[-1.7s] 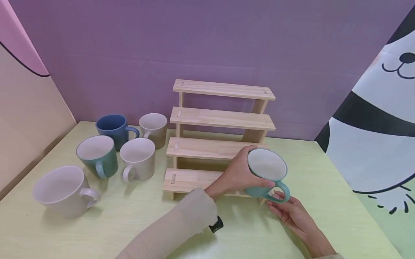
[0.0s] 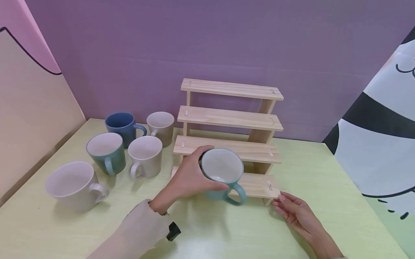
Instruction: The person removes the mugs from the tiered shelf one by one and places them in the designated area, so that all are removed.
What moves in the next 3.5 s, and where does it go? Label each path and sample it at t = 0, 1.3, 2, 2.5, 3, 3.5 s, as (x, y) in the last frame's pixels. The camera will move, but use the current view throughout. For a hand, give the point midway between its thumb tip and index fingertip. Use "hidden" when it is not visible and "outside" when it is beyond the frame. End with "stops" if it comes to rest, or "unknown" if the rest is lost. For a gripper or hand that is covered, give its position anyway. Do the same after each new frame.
light teal mug with white interior: (222, 174) (161, 182) (143, 187) (142, 189) (140, 189) (138, 188)
left hand: (228, 165) (170, 172) (151, 177) (149, 179) (147, 181) (146, 179)

